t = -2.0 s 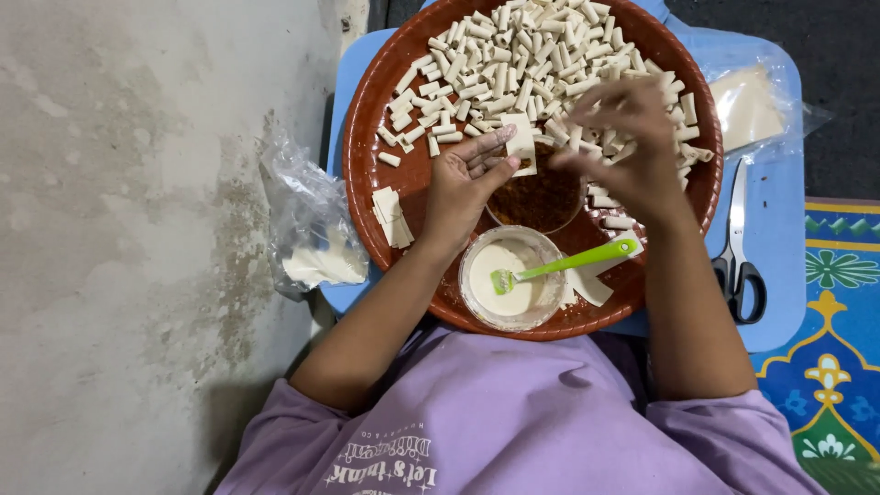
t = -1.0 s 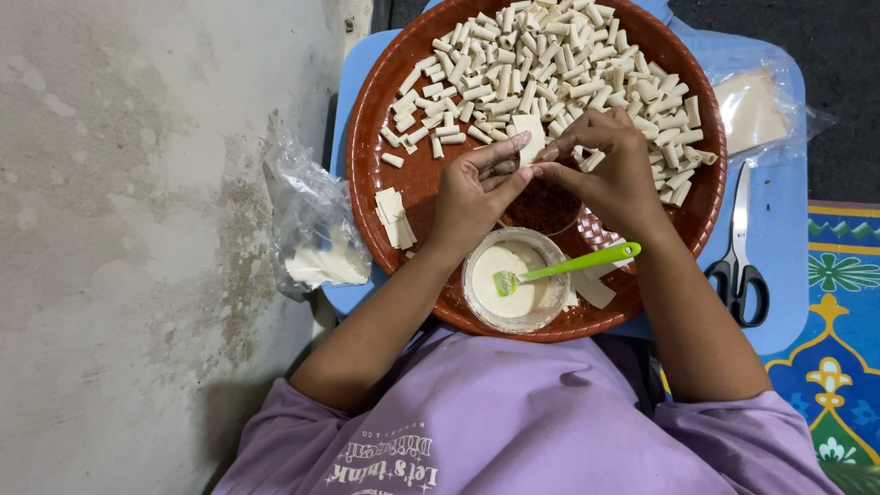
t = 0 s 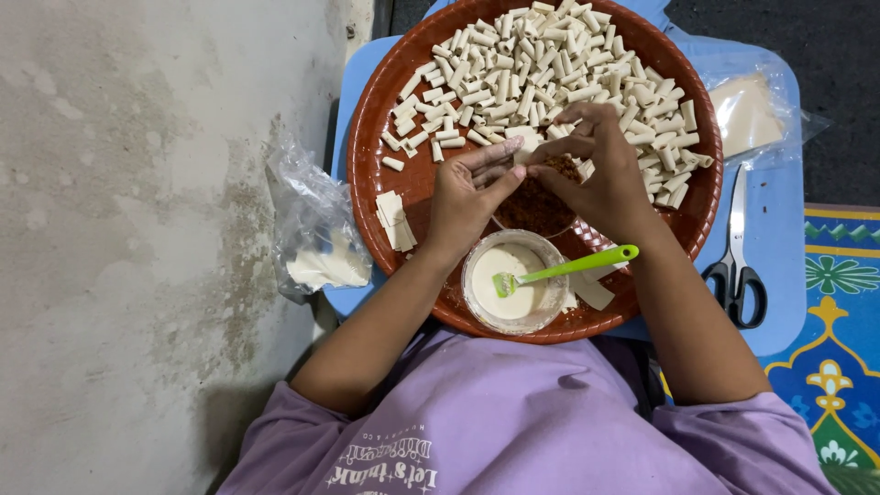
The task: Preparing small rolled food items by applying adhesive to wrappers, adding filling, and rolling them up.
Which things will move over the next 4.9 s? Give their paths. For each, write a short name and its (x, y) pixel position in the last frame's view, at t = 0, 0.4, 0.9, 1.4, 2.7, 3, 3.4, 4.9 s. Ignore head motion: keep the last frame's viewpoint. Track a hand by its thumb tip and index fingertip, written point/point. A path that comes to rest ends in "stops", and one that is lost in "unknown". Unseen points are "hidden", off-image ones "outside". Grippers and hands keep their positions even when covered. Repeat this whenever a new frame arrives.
small cream pastry wrapper: (525, 143) (525, 153) (522, 150) (524, 144) (523, 144) (522, 144) (529, 141) (519, 165)
left hand: (523, 172)/(513, 145) (521, 177)/(518, 155) (513, 168)/(508, 148) (525, 172)/(518, 151) (517, 165)/(498, 127) (509, 157)/(492, 122) (513, 162)/(486, 118) (503, 176)/(452, 121)
right hand: (534, 165)/(564, 119) (537, 174)/(576, 97) (533, 170)/(540, 134) (544, 170)/(544, 130) (538, 162)/(546, 120) (530, 165)/(543, 126) (532, 166)/(551, 128) (612, 303)/(610, 227)

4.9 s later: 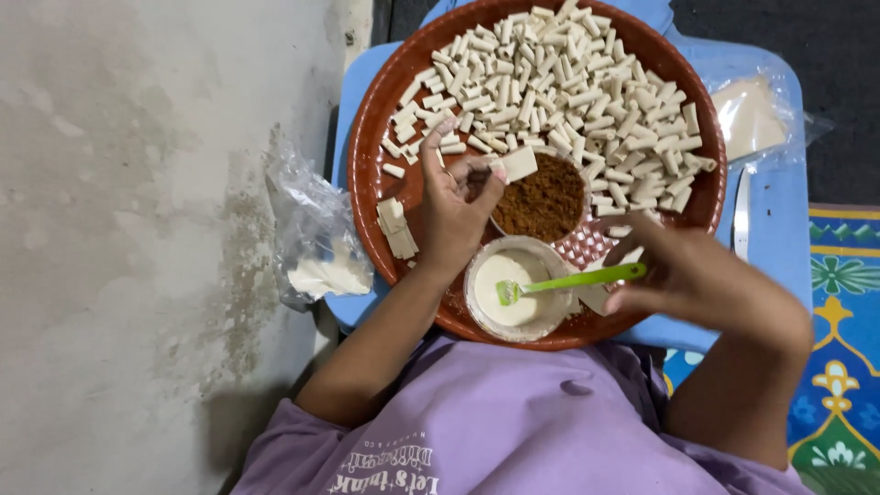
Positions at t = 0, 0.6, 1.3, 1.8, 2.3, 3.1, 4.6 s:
small cream pastry wrapper: (516, 166) (483, 192) (503, 212) (517, 234) (511, 261) (511, 262) (529, 244)
green silicone pastry brush: (571, 282) (567, 282) (576, 293) (649, 285) (635, 271) (633, 265) (582, 271)
left hand: (500, 178)/(448, 123) (470, 196)/(441, 155) (488, 227)/(460, 179) (502, 244)/(488, 192) (501, 268)/(495, 208) (497, 265)/(496, 208) (528, 271)/(493, 209)
right hand: (610, 305)/(607, 229) (569, 311)/(561, 299) (567, 311)/(591, 300) (733, 270)/(722, 280) (718, 257)/(705, 264) (705, 248)/(698, 251) (538, 258)/(545, 261)

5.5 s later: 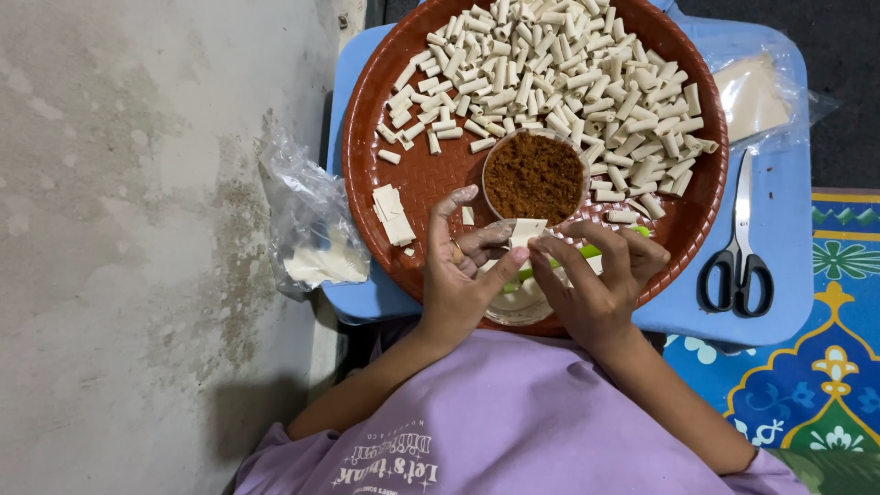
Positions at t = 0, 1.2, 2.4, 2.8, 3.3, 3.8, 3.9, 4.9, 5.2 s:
left hand: (523, 254)/(469, 193) (509, 235)/(451, 191) (521, 245)/(474, 191) (524, 250)/(484, 192) (529, 249)/(491, 193) (515, 247)/(479, 194) (514, 248)/(474, 195) (522, 264)/(458, 192) (526, 260)/(454, 181)
right hand: (533, 242)/(543, 243) (550, 246)/(605, 226) (539, 239)/(600, 196) (541, 239)/(598, 193) (541, 243)/(601, 198) (529, 248)/(563, 250) (529, 246)/(566, 251) (518, 264)/(529, 255) (516, 261)/(555, 231)

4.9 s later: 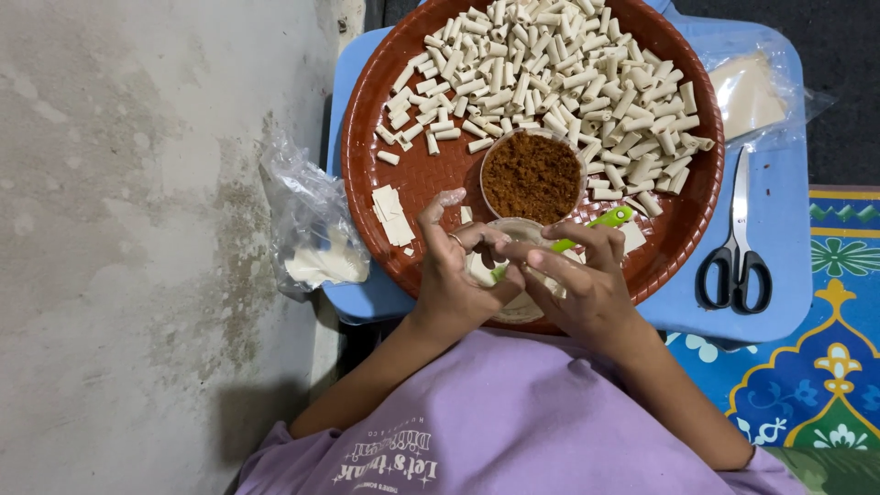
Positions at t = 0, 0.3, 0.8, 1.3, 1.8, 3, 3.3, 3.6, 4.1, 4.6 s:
small cream pastry wrapper: (626, 239) (626, 239) (626, 239) (626, 239) (626, 239) (626, 239) (626, 239) (626, 239) (650, 207) (508, 249)
left hand: (521, 264)/(457, 194) (525, 260)/(453, 183) (522, 257)/(463, 181) (521, 257)/(465, 182) (518, 253)/(461, 180) (518, 245)/(499, 189) (504, 229)/(499, 197) (489, 219)/(480, 190) (493, 233)/(486, 200) (500, 247)/(505, 229)
right hand: (517, 264)/(527, 255) (516, 261)/(553, 231) (514, 252)/(530, 235) (519, 257)/(561, 230) (537, 254)/(586, 204) (641, 178)/(705, 121) (669, 109)/(681, 80) (636, 242)/(660, 219) (664, 218)/(707, 193) (565, 228)/(605, 169)

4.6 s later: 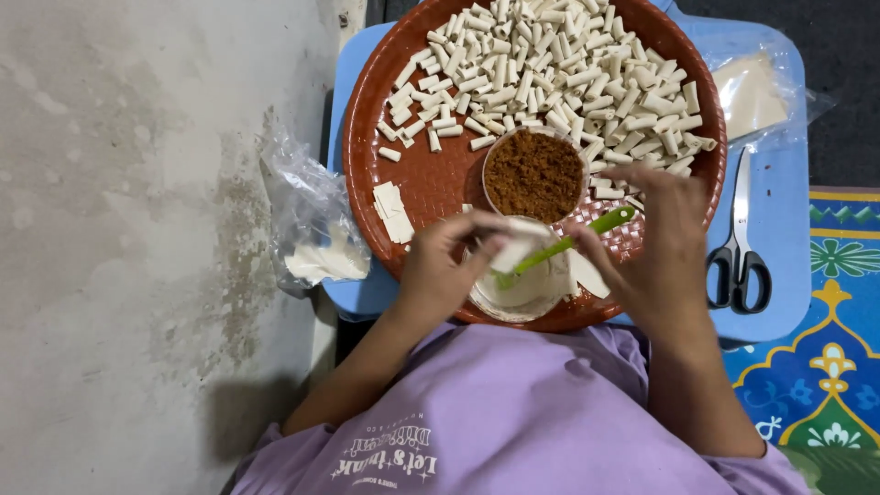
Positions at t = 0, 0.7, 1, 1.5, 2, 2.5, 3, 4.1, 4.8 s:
small cream pastry wrapper: (514, 249) (462, 180) (478, 105) (497, 119) (509, 126) (523, 129) (522, 133) (517, 134) (516, 136)
left hand: (503, 246)/(508, 228) (457, 195)/(454, 165) (474, 123)/(467, 82) (484, 145)/(493, 106) (495, 159)/(502, 113) (520, 165)/(513, 120) (514, 165)/(507, 122) (513, 163)/(500, 122) (512, 163)/(493, 125)
right hand: (568, 228)/(610, 169) (642, 163)/(593, 169) (554, 136)/(539, 122) (535, 155)/(532, 132) (551, 140)/(548, 130) (533, 160)/(535, 147) (534, 154)/(537, 143) (529, 171)/(538, 149) (540, 152)/(554, 141)

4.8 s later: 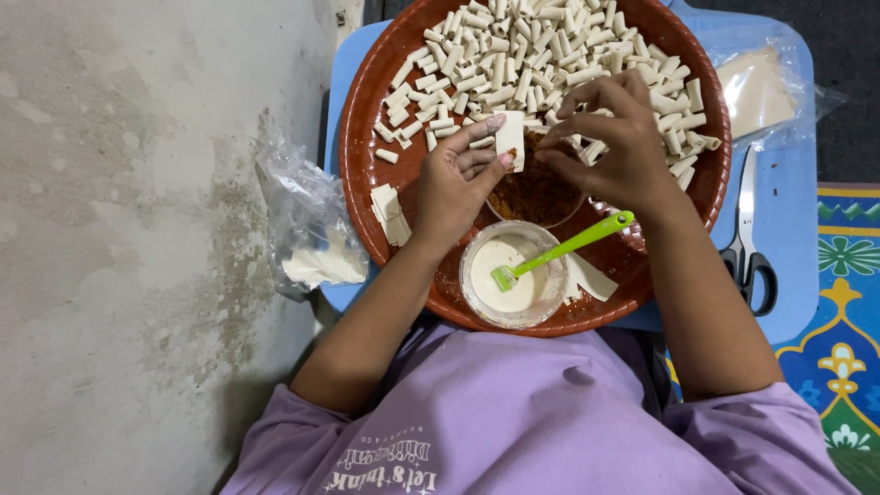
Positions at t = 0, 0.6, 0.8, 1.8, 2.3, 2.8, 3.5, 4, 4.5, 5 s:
right hand: (537, 154)/(551, 143) (520, 161)/(522, 147) (530, 148)/(532, 137) (538, 143)/(540, 135) (526, 160)/(529, 154) (522, 152)/(519, 148) (519, 163)/(529, 152) (519, 162)/(523, 143) (524, 152)/(555, 102) (519, 163)/(520, 126)

